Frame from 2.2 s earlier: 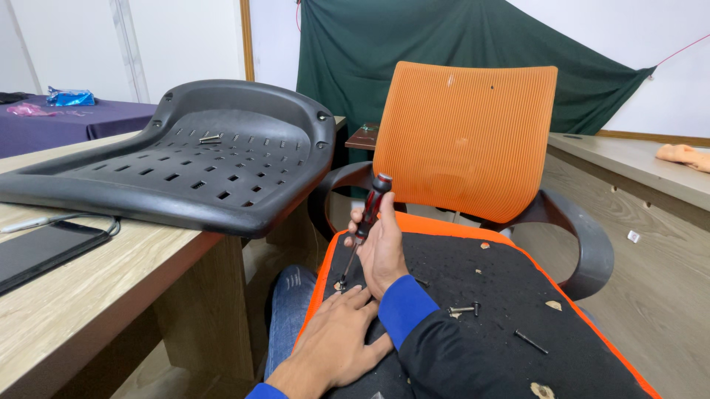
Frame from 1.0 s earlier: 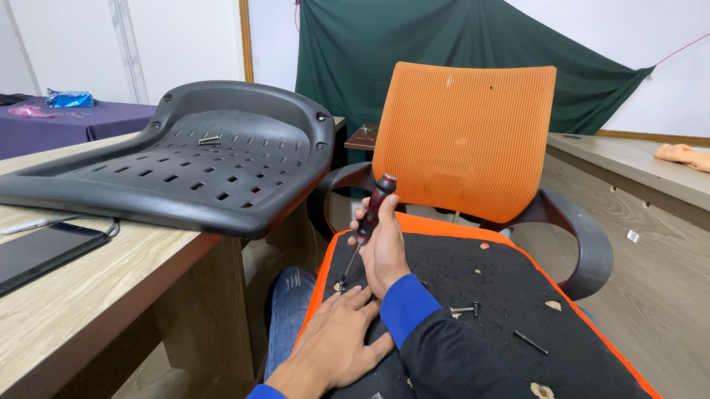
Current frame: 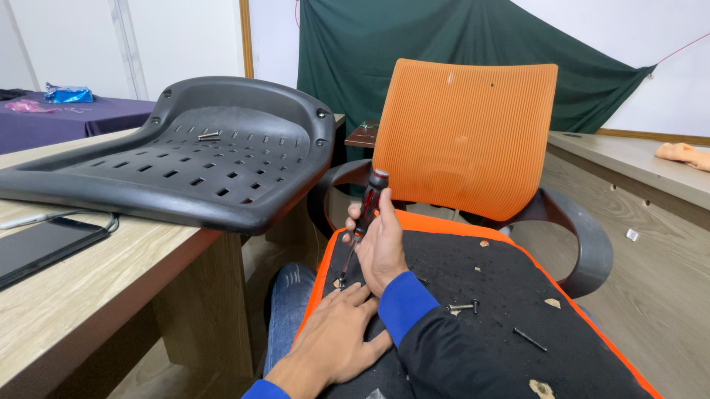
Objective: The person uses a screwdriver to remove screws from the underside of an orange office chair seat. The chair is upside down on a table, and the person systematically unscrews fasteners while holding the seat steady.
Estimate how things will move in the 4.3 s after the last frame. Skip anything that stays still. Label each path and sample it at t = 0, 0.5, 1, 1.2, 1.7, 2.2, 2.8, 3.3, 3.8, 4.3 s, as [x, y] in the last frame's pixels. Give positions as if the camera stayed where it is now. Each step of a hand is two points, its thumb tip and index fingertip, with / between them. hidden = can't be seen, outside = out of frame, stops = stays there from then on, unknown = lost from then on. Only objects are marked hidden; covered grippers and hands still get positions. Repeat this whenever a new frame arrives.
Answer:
left hand: [394, 335]/[382, 302] [394, 334]/[381, 301] [394, 335]/[382, 302] [389, 326]/[372, 298] [368, 308]/[330, 277] [369, 307]/[329, 278] [369, 307]/[329, 277] [367, 313]/[333, 261] stops

